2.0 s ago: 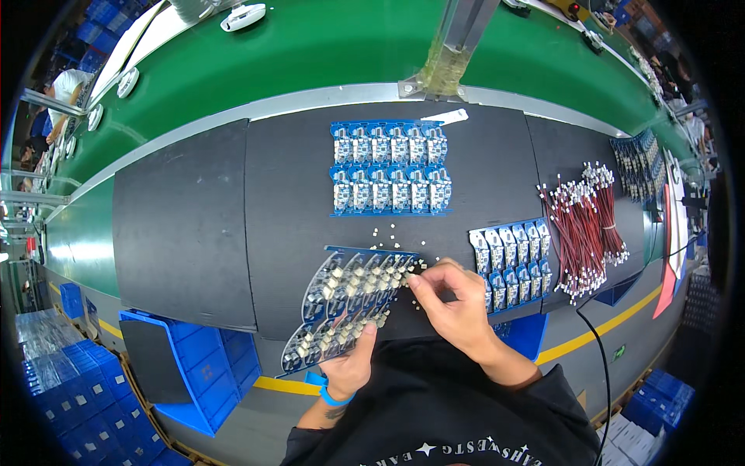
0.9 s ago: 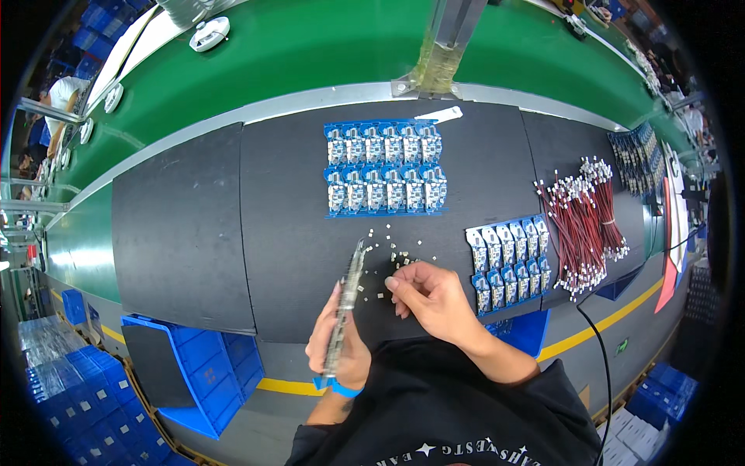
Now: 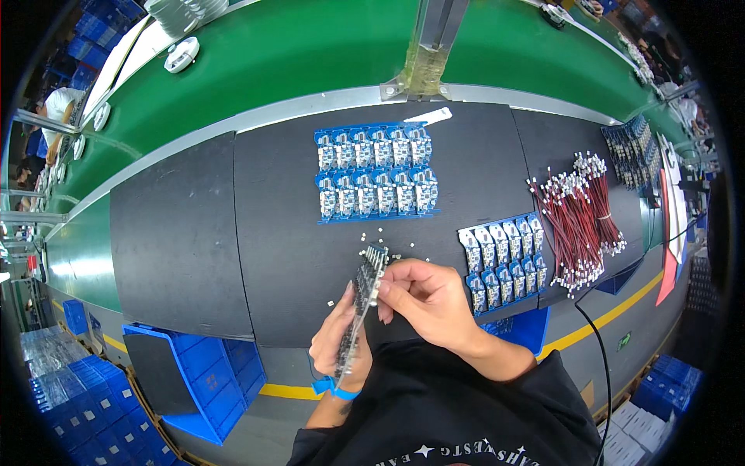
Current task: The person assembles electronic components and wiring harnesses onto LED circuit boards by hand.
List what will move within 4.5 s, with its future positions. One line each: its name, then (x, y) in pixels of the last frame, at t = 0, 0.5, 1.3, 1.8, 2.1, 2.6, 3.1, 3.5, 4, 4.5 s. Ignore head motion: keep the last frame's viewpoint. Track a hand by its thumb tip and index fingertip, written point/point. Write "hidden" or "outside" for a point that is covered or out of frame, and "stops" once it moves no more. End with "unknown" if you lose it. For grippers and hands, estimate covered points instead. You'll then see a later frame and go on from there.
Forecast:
blue circuit board panel: (362, 305) (301, 277) (320, 286) (333, 282) (357, 288) (353, 284) (301, 269) (326, 295) (343, 299) (332, 297)
left hand: (356, 310)/(350, 302) (309, 306)/(288, 287) (346, 315)/(328, 297) (349, 311)/(338, 291) (361, 317)/(346, 294) (359, 318)/(343, 293) (330, 311)/(313, 287) (344, 324)/(314, 299) (351, 321)/(332, 307) (342, 318)/(323, 303)
right hand: (383, 288)/(377, 282) (389, 285)/(392, 284) (371, 318)/(375, 313) (372, 315)/(372, 313) (362, 325)/(360, 318) (364, 336)/(358, 325) (381, 312)/(379, 316) (359, 310)/(365, 300) (356, 305)/(358, 289) (346, 304)/(348, 284)

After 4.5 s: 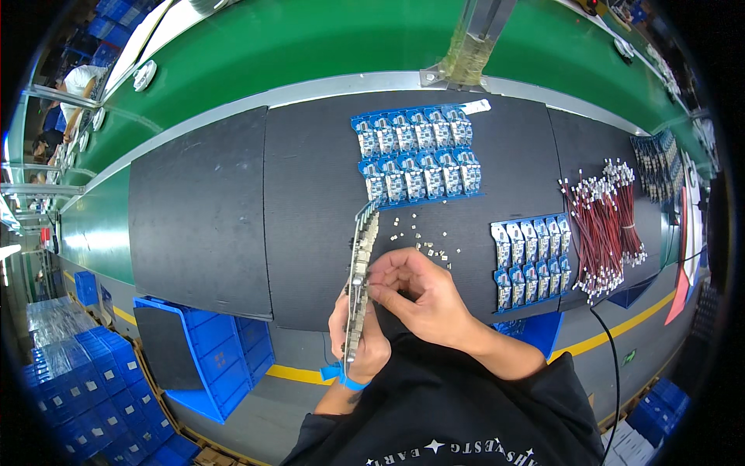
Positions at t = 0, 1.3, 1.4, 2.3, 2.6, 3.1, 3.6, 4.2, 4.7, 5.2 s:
blue circuit board panel: (360, 282) (357, 277) (352, 277) (358, 270) (356, 270) (319, 266) (323, 281) (344, 310) (340, 310) (362, 314)
left hand: (367, 303)/(350, 287) (365, 299)/(348, 279) (366, 301)/(350, 280) (366, 294)/(348, 275) (372, 298)/(355, 276) (348, 296)/(323, 274) (353, 330)/(306, 289) (356, 329)/(319, 325) (354, 326)/(324, 317) (366, 322)/(346, 322)
right hand: (375, 289)/(378, 269) (367, 304)/(364, 271) (365, 308)/(362, 275) (369, 307)/(366, 268) (365, 308)/(363, 271) (375, 284)/(375, 265) (403, 248)/(405, 222) (397, 263)/(402, 232) (400, 262)/(403, 230) (391, 272)/(394, 236)

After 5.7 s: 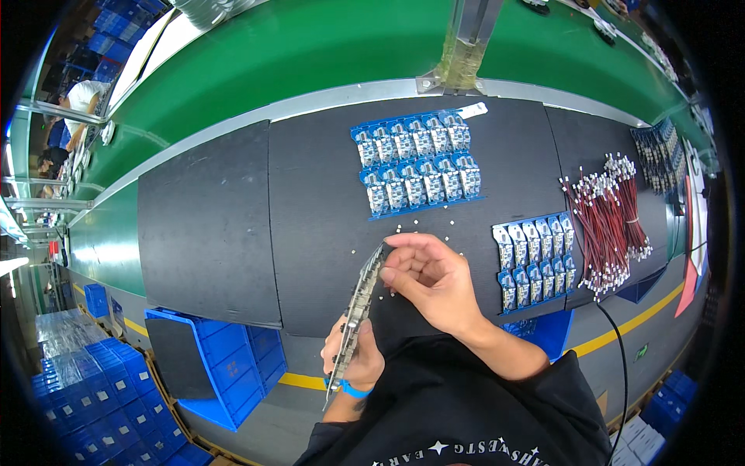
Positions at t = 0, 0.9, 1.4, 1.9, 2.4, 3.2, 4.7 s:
left hand: (364, 320)/(344, 323) (369, 318)/(353, 317) (366, 317)/(352, 319) (364, 314)/(348, 315) (365, 316)/(353, 302) (364, 315)/(350, 303) (345, 315)/(336, 310)
right hand: (387, 276)/(388, 241) (385, 276)/(385, 242) (380, 275)/(380, 236) (382, 275)/(379, 240) (381, 275)/(381, 234) (377, 279)/(376, 239) (378, 273)/(370, 232)

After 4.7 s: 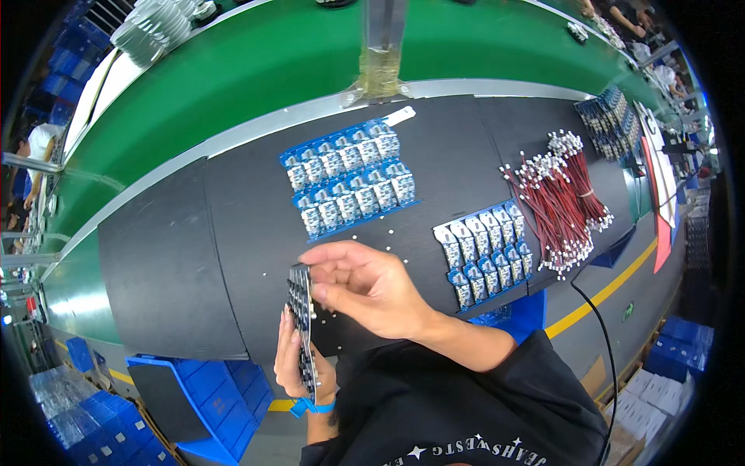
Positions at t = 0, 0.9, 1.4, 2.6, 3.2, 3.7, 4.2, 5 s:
blue circuit board panel: (303, 326) (413, 330) (496, 255) (489, 257) stops
blue circuit board panel: (347, 178) (347, 178) (347, 178) (353, 174) (350, 290) (309, 312) (308, 310) (323, 304)
left hand: (304, 337)/(294, 333) (383, 341)/(386, 315) (463, 316)/(442, 281) (396, 327)/(387, 302) (288, 348)/(310, 288) (334, 340)/(303, 309) (349, 344)/(322, 316) (334, 328)/(320, 302)
right hand: (320, 294)/(307, 256) (460, 294)/(456, 261) (544, 255)/(539, 248) (398, 210)/(418, 175) (395, 215)/(378, 187) (371, 297)/(382, 297) (350, 329)/(354, 321) (344, 305)/(344, 297)

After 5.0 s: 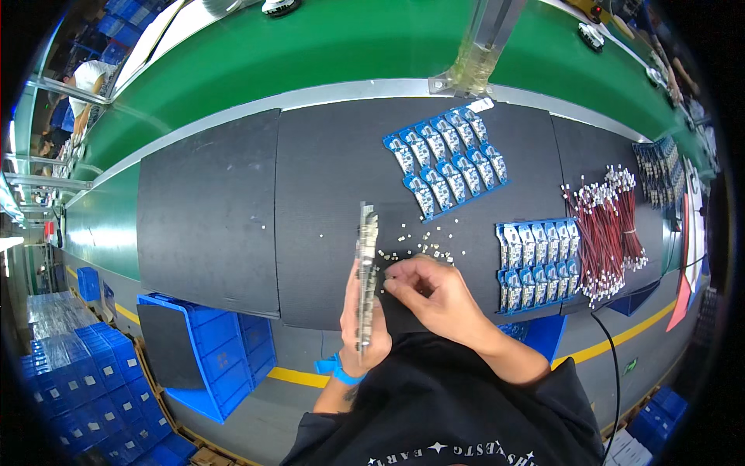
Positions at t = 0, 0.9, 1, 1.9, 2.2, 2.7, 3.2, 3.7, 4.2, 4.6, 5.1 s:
blue circuit board panel: (367, 280) (364, 276) (373, 274) (349, 262) (366, 269) (335, 270) (345, 278) (337, 278) (362, 276) (369, 282) (361, 282)
left hand: (371, 306)/(364, 277) (376, 305)/(362, 273) (380, 302)/(361, 266) (367, 299)/(364, 279) (367, 301)/(349, 272) (349, 290)/(333, 275) (353, 303)/(336, 284) (345, 291)/(327, 286) (362, 293)/(350, 275) (360, 293)/(355, 280) (355, 287)/(348, 276)
right hand: (394, 283)/(394, 275) (378, 298)/(376, 295) (382, 301)/(380, 299) (392, 292)/(391, 293) (380, 316)/(374, 306) (378, 320)/(375, 320) (389, 260)/(394, 251) (391, 262)/(393, 261) (397, 260)/(397, 261) (385, 260)/(378, 262) (385, 262)/(378, 261)

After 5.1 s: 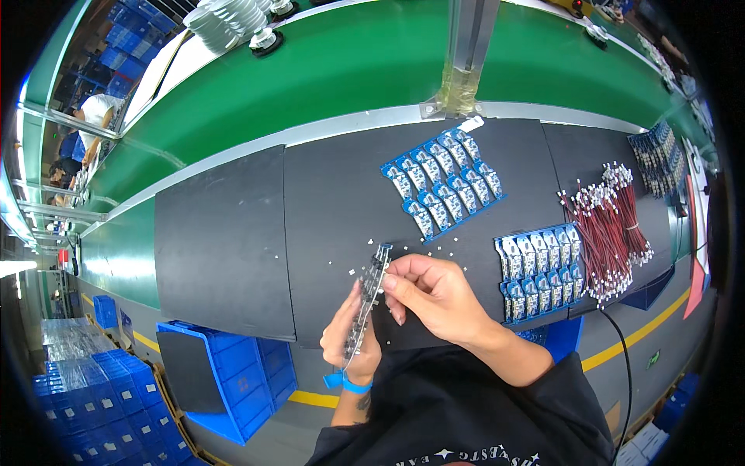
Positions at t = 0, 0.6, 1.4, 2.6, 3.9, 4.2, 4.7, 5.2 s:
blue circuit board panel: (368, 303) (346, 282) (347, 299) (372, 317) (371, 318) (370, 315) (370, 315) (375, 310)
left hand: (363, 307)/(356, 297) (360, 319)/(335, 292) (363, 328)/(329, 301) (375, 334)/(361, 321) (373, 334)/(361, 325) (373, 329)/(362, 319) (371, 329)/(361, 315) (374, 323)/(367, 309)
right hand: (386, 283)/(381, 282) (375, 309)/(378, 302) (413, 275)/(416, 263) (392, 280)/(395, 259) (394, 272)/(396, 253) (393, 279)/(393, 258) stops

